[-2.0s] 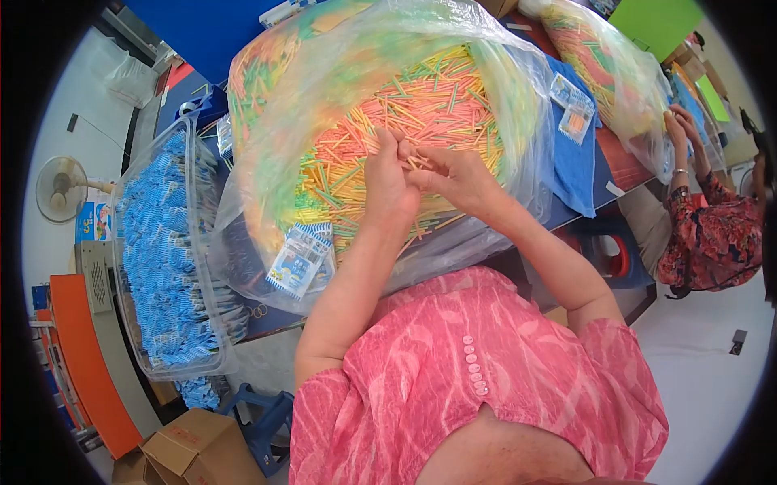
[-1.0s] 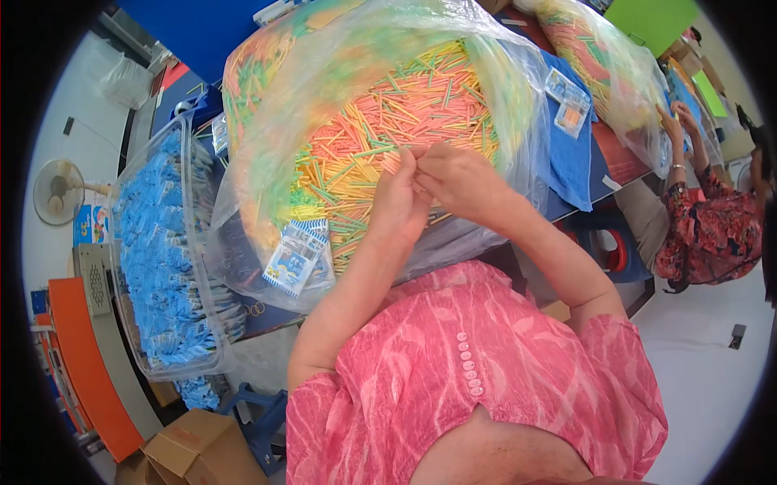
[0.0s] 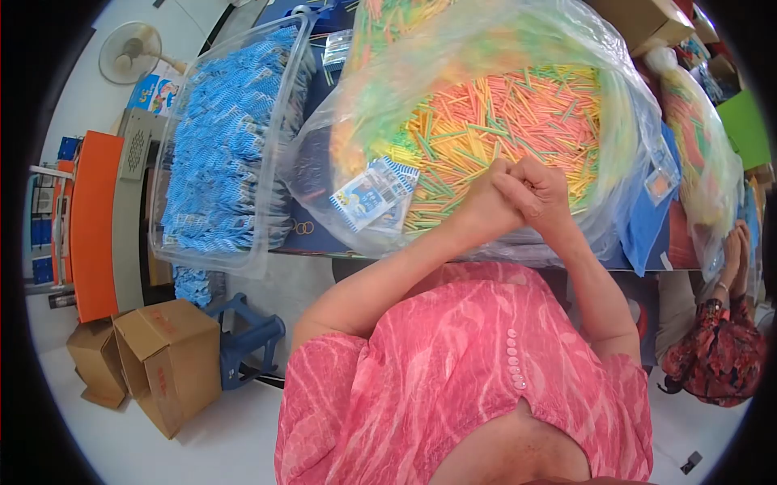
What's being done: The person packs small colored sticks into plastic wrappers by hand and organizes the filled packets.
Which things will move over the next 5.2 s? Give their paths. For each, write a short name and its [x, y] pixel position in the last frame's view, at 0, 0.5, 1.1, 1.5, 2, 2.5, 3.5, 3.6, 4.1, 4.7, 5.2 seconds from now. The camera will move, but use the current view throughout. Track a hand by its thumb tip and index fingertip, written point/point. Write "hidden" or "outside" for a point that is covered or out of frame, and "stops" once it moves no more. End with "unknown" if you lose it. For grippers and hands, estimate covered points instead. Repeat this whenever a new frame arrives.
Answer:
bundle of pink-orange sticks: [520, 184] [519, 204] [515, 224] [539, 210] [532, 181] [587, 199] [658, 188] stops
blue-striped clear wrapper: [367, 196] [376, 193] [478, 192] [488, 179] [508, 190] [584, 193] [658, 187] stops
bundle of orange sticks: hidden hidden hidden hidden hidden hidden hidden hidden [562, 88] [542, 132] [520, 164]
left hand: [531, 208]/[528, 182] [367, 195]/[353, 171] [473, 176]/[478, 182] [481, 174]/[485, 169] [507, 190]/[511, 186] [541, 190]/[541, 183] [534, 172]/[536, 162] [533, 171]/[535, 161] [536, 159]/[538, 151] [569, 162]/[556, 133] [535, 172]/[534, 171]
right hand: [494, 184]/[514, 187] [511, 183]/[530, 196] [498, 203]/[524, 205] [524, 192]/[545, 199] [521, 145]/[543, 162] [611, 199]/[615, 187] [566, 95]/[567, 95] [566, 95]/[566, 95] [565, 99]/[561, 94] [543, 150]/[547, 151] [520, 182]/[509, 151]

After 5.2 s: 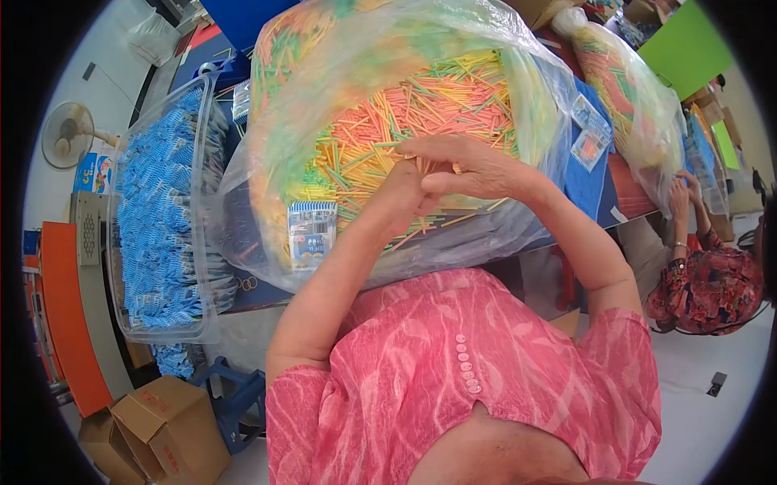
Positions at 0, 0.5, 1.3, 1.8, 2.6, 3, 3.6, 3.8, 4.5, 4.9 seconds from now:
bundle of orange sticks: [425, 171] [403, 168] [418, 179] [419, 186] [438, 200] [439, 200] [430, 205] [416, 216] [412, 219] [380, 231]
left hand: [444, 173]/[442, 173] [375, 126]/[398, 142] [416, 153]/[439, 157] [434, 165]/[443, 161] [318, 245]/[280, 223] [302, 241]/[279, 230] [280, 238]/[276, 231] [282, 234]/[273, 231] stops
right hand: [425, 189]/[410, 162] [428, 187]/[436, 190] [437, 211]/[411, 129] [426, 218]/[405, 160] [421, 181]/[438, 188] [418, 185]/[440, 192] [416, 187]/[440, 194] [398, 199]/[419, 201] [391, 200]/[414, 202] [344, 232]/[378, 211]

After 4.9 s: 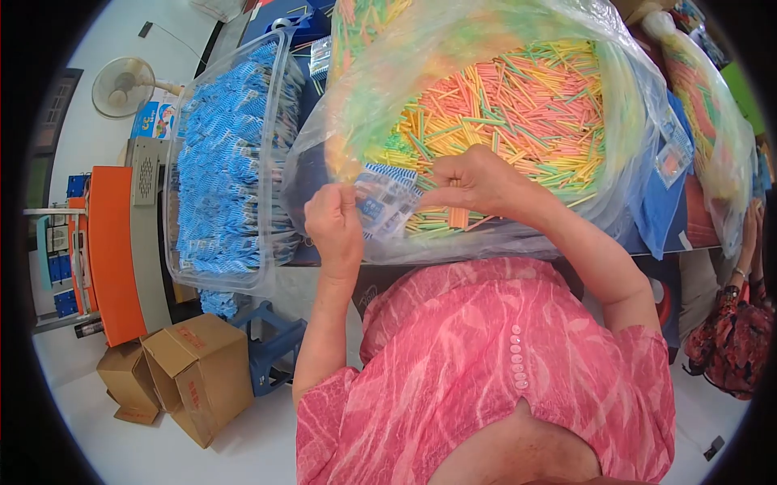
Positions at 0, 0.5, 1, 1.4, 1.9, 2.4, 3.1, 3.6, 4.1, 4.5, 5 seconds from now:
bundle of orange sticks: [460, 211] [446, 205] [512, 216] [545, 219] [561, 201] [543, 184] [682, 182] [673, 168] stops
blue-striped clear wrapper: [388, 204] [386, 203] [454, 203] [495, 201] [503, 186] [521, 197] [684, 175] [671, 165] stops
bundle of yellow sticks: hidden hidden hidden hidden hidden hidden hidden hidden hidden [559, 70] [533, 123]
left hand: [351, 192]/[348, 192] [352, 186]/[349, 180] [429, 193]/[427, 195] [486, 195]/[490, 200] [493, 188]/[494, 183] [512, 199]/[517, 194] [551, 181]/[555, 172] [544, 184]/[547, 174] [530, 173]/[533, 164] [530, 158]/[533, 150] [547, 106]/[556, 121]
right hand: [424, 207]/[461, 190] [415, 201]/[441, 184] [481, 219]/[510, 200] [523, 196]/[547, 198] [544, 169]/[566, 182] [523, 161]/[545, 170] [700, 176]/[700, 167] [598, 123]/[599, 115] [553, 82]/[553, 72] [558, 80]/[556, 69] [531, 133]/[533, 140]

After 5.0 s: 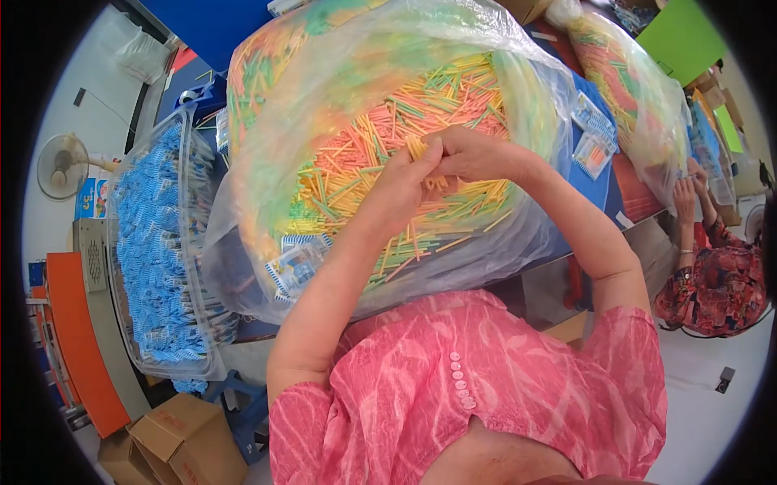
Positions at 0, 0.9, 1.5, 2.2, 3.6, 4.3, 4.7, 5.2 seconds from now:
bundle of yellow sticks: [426, 162] [405, 181] [410, 184] [443, 242] [454, 220] [449, 247] [450, 218] [420, 220]
blue-striped clear wrapper: [299, 266] [299, 266] [299, 266] [314, 256] [391, 231] [397, 226] [405, 231] [416, 227]
left hand: [436, 141]/[451, 153] [419, 169]/[428, 164] [441, 191]/[430, 181] [308, 274]/[287, 246] [376, 226]/[384, 224] [379, 229]/[384, 226] [397, 238]/[400, 222] [413, 231]/[417, 223]
right hand: [423, 174]/[430, 179] [433, 226]/[395, 150] [421, 240]/[393, 159] [432, 238]/[453, 243] [415, 205]/[451, 210] [420, 232]/[447, 230] [412, 188]/[437, 205] [413, 215]/[422, 196]

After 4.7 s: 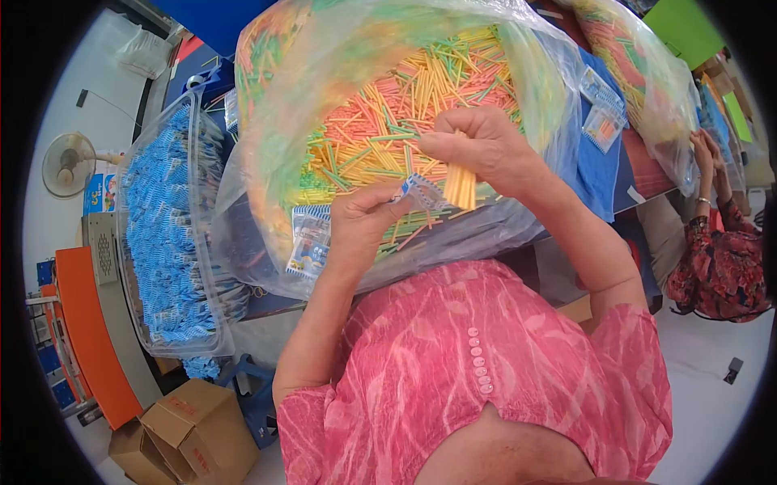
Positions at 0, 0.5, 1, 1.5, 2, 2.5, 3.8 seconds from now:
bundle of yellow sticks: [461, 179] [431, 185] [604, 143] [603, 135] stops
blue-striped clear wrapper: [416, 198] [428, 193] [609, 136] [602, 132] stops
bundle of pink and yellow sticks: hidden hidden hidden hidden [482, 137] [456, 138] [442, 180]
left hand: [409, 202]/[411, 186] [424, 195]/[428, 187] [454, 187]/[456, 173] [467, 226]/[475, 210] [457, 208]/[461, 194] [478, 160]/[474, 147] [467, 198]/[459, 173]
right hand: [422, 146]/[447, 164] [424, 174]/[432, 156] [620, 136]/[621, 125] [508, 151]/[506, 143] [492, 147]/[491, 143] [455, 159]/[459, 153] [415, 207]/[427, 179]

